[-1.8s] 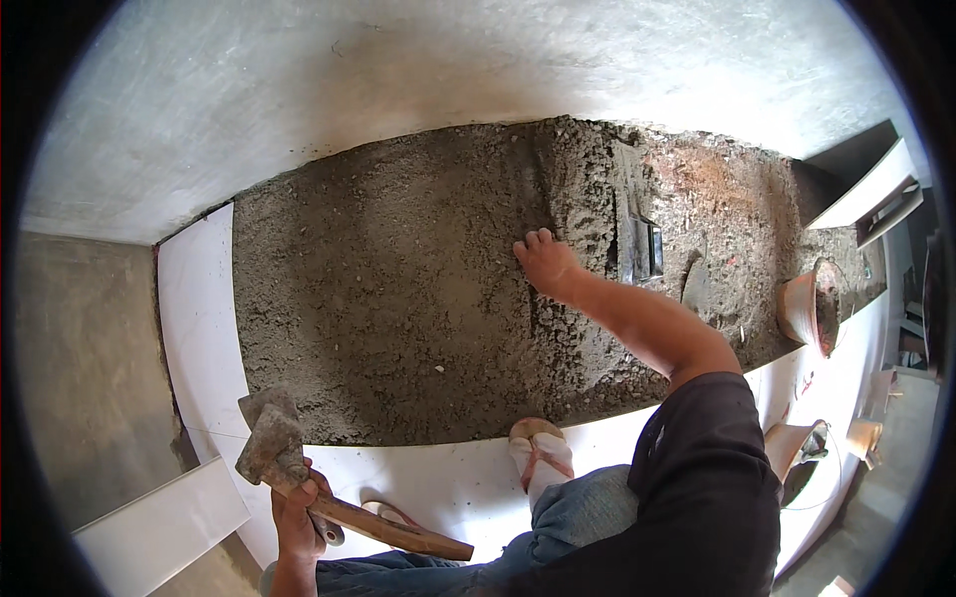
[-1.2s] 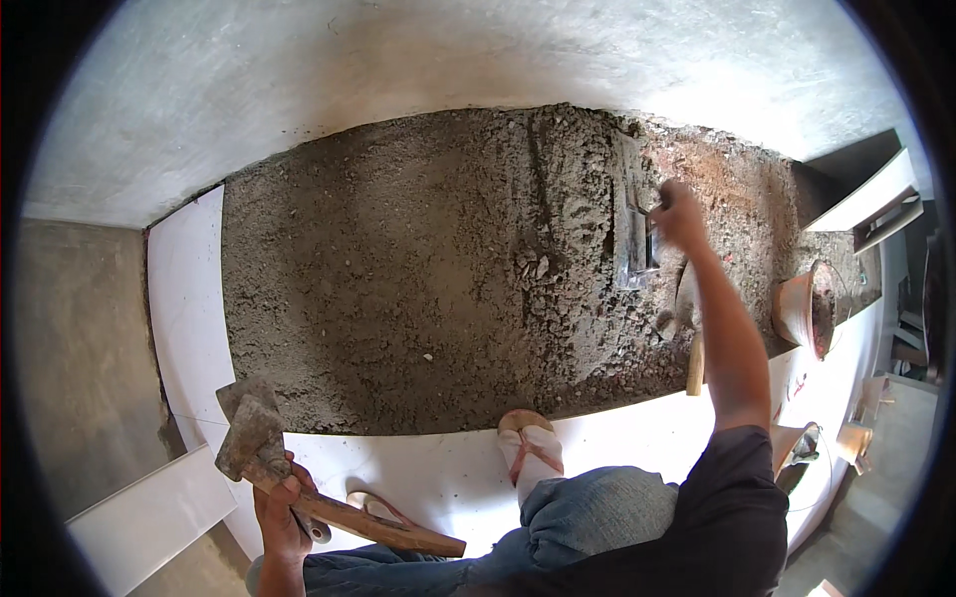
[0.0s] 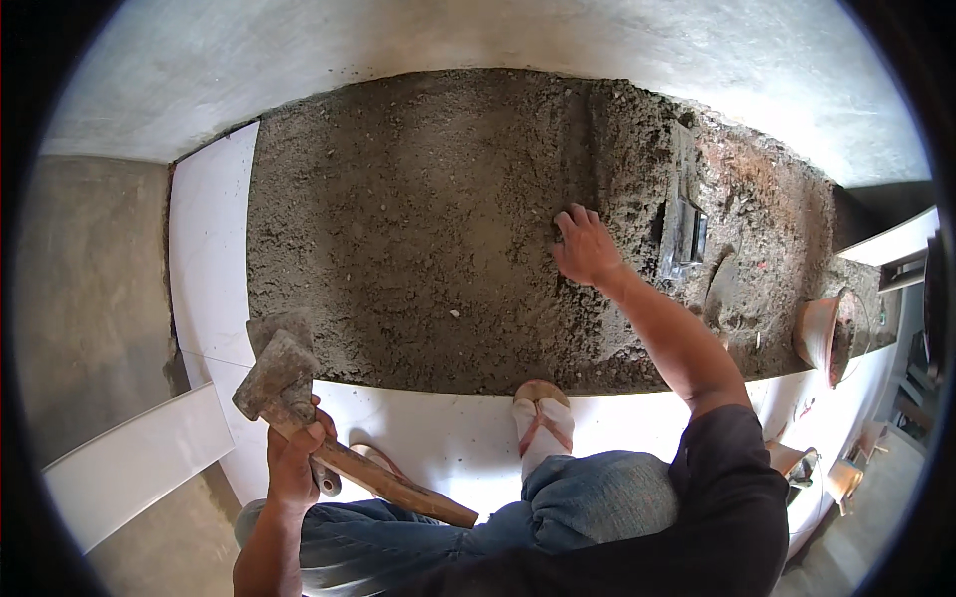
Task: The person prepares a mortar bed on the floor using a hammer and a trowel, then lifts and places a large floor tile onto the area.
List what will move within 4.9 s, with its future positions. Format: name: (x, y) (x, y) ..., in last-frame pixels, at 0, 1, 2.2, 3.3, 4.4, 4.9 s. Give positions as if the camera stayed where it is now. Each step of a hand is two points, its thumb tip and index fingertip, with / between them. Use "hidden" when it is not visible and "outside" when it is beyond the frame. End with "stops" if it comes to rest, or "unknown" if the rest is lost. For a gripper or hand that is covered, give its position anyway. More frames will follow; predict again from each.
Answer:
wooden-handled metal hammer: (329, 451) (324, 475) (323, 470) (326, 476) (318, 488) (301, 528)
wide metal putty knife: (275, 334) (259, 351) (269, 349) (269, 352) (256, 361) (227, 399)
long rectangular steel trowel: (681, 212) (713, 194) (600, 166) (491, 187) (539, 278) (557, 341)
left hand: (316, 431)/(311, 402) (310, 453)/(303, 421) (314, 452)/(308, 419) (319, 459)/(307, 423) (309, 471)/(304, 432) (279, 509)/(282, 468)
right hand: (567, 248)/(565, 228) (715, 206)/(727, 209) (616, 174)/(620, 171) (523, 197)/(535, 175) (590, 294)/(582, 272) (611, 347)/(601, 327)

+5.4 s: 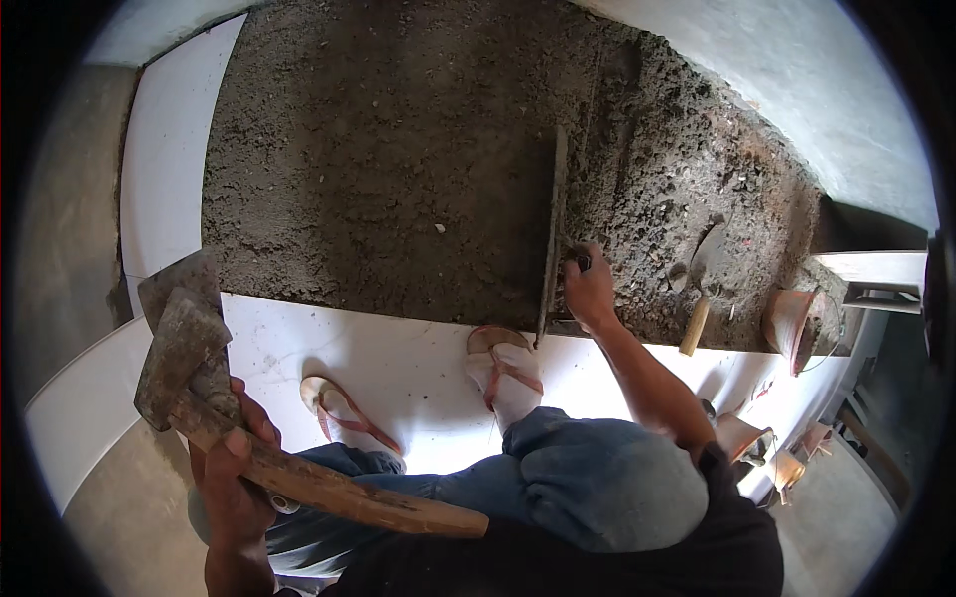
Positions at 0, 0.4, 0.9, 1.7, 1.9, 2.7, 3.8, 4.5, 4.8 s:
wooden-handled metal hammer: (263, 463) (261, 451) (269, 444) (277, 457) (283, 455) (284, 429) (289, 431) (296, 428) (296, 441)
wide metal putty knife: (182, 284) (189, 272) (200, 268) (203, 274) (209, 277) (219, 260) (222, 270) (228, 263) (230, 273)
long rectangular steel trowel: (557, 236) (609, 183) (607, 196) (520, 288) (539, 195) (519, 202) (656, 166) (638, 121) (606, 122)
left hand: (234, 437)/(232, 382) (235, 421)/(237, 374) (252, 416)/(245, 366) (260, 433)/(251, 379) (267, 432)/(253, 379) (277, 408)/(265, 362) (277, 407)/(264, 368) (287, 406)/(274, 364) (291, 417)/(276, 376)
right hand: (580, 263)/(579, 254) (622, 200)/(618, 197) (621, 224)/(625, 216) (553, 312)/(568, 292) (567, 221)/(583, 216) (533, 243)/(559, 229) (658, 159)/(666, 173) (632, 120)/(658, 132) (616, 117)/(634, 132)

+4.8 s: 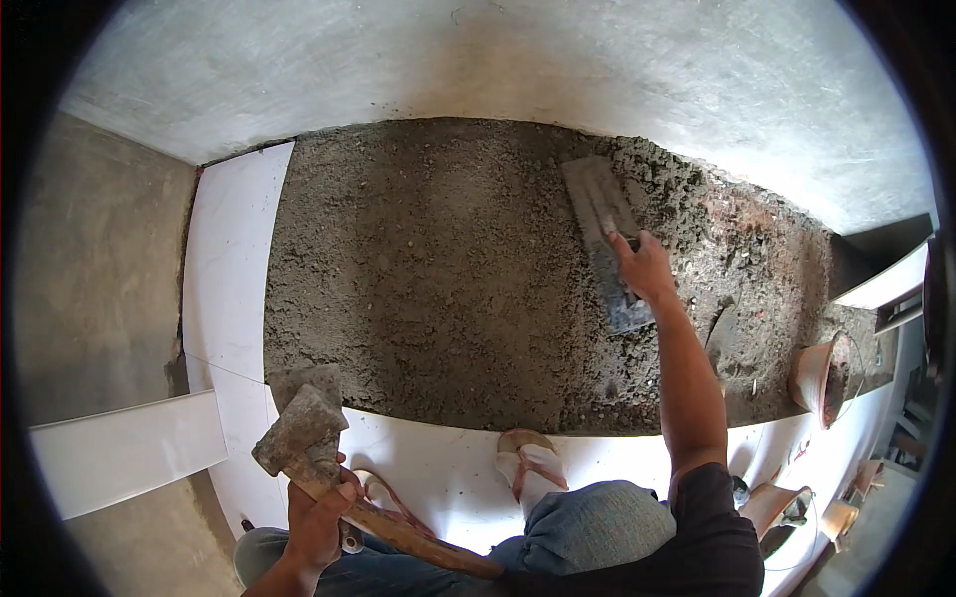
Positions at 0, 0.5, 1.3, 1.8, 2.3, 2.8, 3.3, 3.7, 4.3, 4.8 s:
wooden-handled metal hammer: (348, 506) (362, 489) (340, 509) (338, 519) (340, 513) (339, 509) (343, 504) (349, 497) stops
wide metal putty knife: (305, 381) (321, 364) (287, 382) (282, 389) (284, 386) (288, 384) (294, 378) (307, 371) stops
long rectangular steel trowel: (608, 239) (500, 234) (661, 232) (653, 235) (661, 255) (665, 250) (638, 248) (640, 240) (585, 237) (547, 291)
left hand: (347, 488)/(336, 458) (360, 473)/(350, 444) (336, 496)/(329, 463) (331, 501)/(322, 465) (336, 495)/(324, 461) (334, 486)/(325, 457) (339, 487)/(330, 457) (347, 479)/(335, 448) stops
right hand: (614, 234)/(634, 242) (509, 235)/(532, 227) (661, 229)/(678, 249) (647, 223)/(666, 239) (651, 256)/(672, 269) (643, 258)/(659, 269) (622, 260)/(643, 268) (653, 235)/(663, 251) (592, 239)/(605, 250) (578, 298)/(582, 300)

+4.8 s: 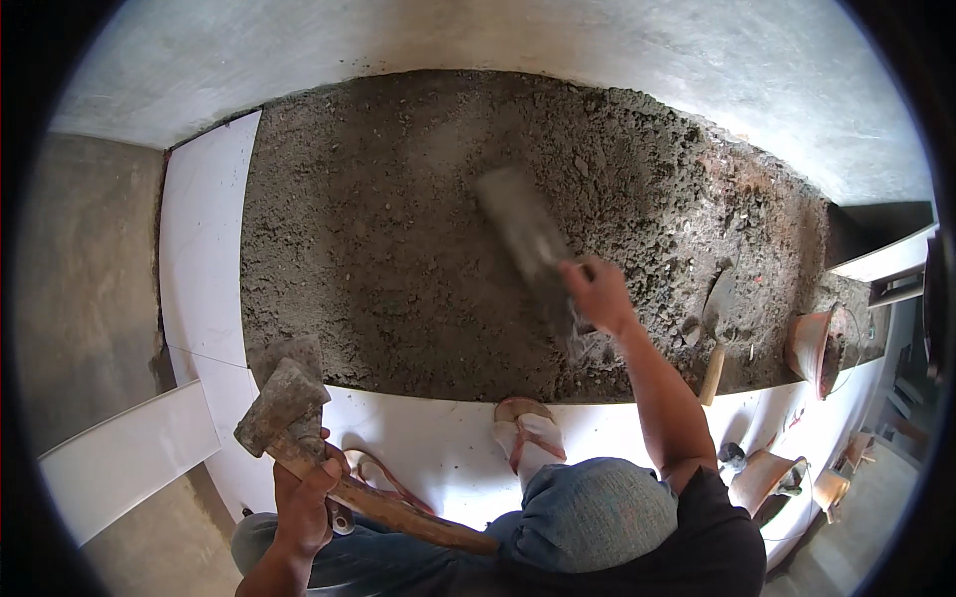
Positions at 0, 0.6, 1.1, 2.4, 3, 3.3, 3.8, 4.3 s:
wooden-handled metal hammer: (336, 487) (325, 505) (407, 483) (272, 559) (433, 386) (473, 378) (700, 399) (788, 328)
wide metal putty knife: (284, 354) (285, 360) (281, 350) (161, 378) (458, 258) (491, 244) (668, 242) (690, 298)
long rectangular steel trowel: (538, 251) (589, 202) (590, 212) (705, 241) stops
left hand: (331, 465)/(319, 433) (331, 469)/(319, 439) (340, 464)/(325, 430) (233, 506)/(228, 461) (464, 352)/(462, 356) (501, 345)/(496, 352) (686, 349)/(674, 330) (720, 348)/(713, 347)
right hand: (573, 258)/(576, 261) (620, 194)/(606, 215) (618, 209)/(604, 231) (712, 233)/(715, 249) (636, 470)/(678, 446) (596, 584)/(606, 574) (704, 435)/(707, 382) (755, 330)/(754, 336)

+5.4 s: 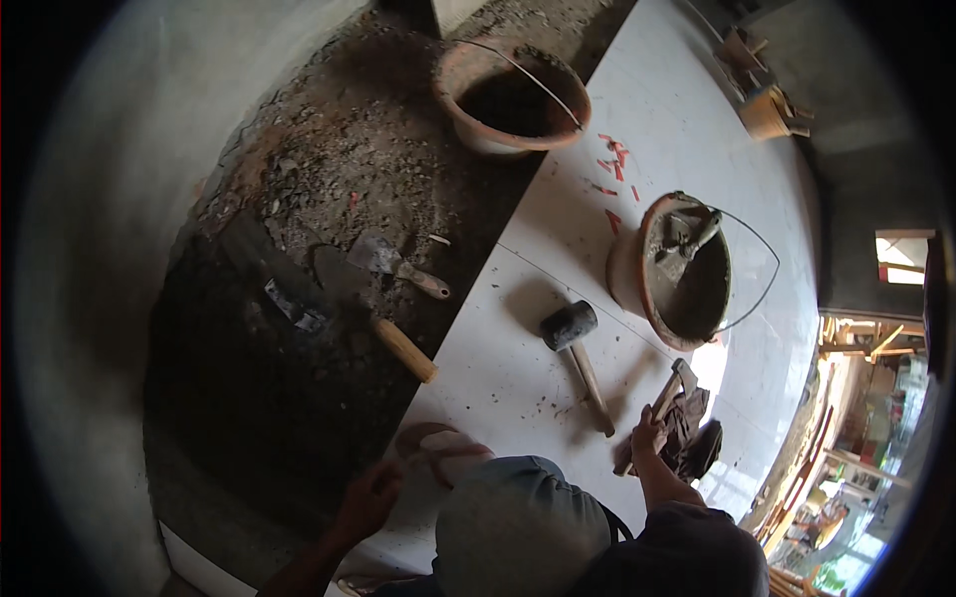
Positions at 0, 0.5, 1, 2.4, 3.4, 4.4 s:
large white marble-pattern tile: (158, 148) (158, 148) (158, 148) (158, 148) (158, 148) outside
left hand: (395, 485)/(390, 463) (314, 512)/(303, 496) (284, 570)/(274, 556) unknown
right hand: (647, 405)/(648, 423) (647, 404)/(650, 414) (581, 520)/(575, 522) (792, 210)/(785, 216) outside outside

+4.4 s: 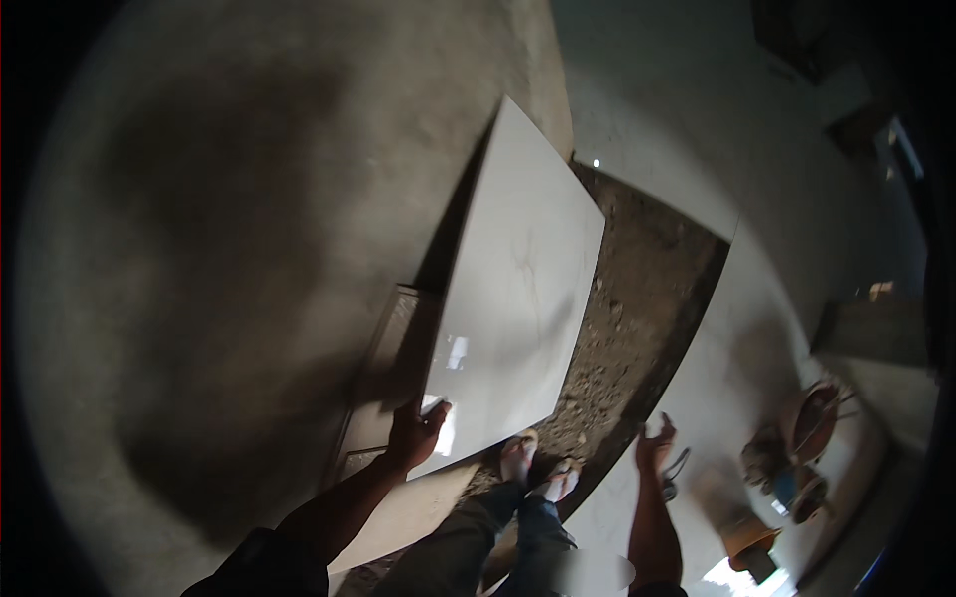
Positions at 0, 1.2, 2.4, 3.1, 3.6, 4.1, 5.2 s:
large white marble-pattern tile: (511, 284) (579, 326) outside hidden hidden hidden outside
left hand: (449, 406)/(439, 395) outside outside unknown
right hand: (644, 428)/(665, 417) (557, 345)/(552, 329) unknown

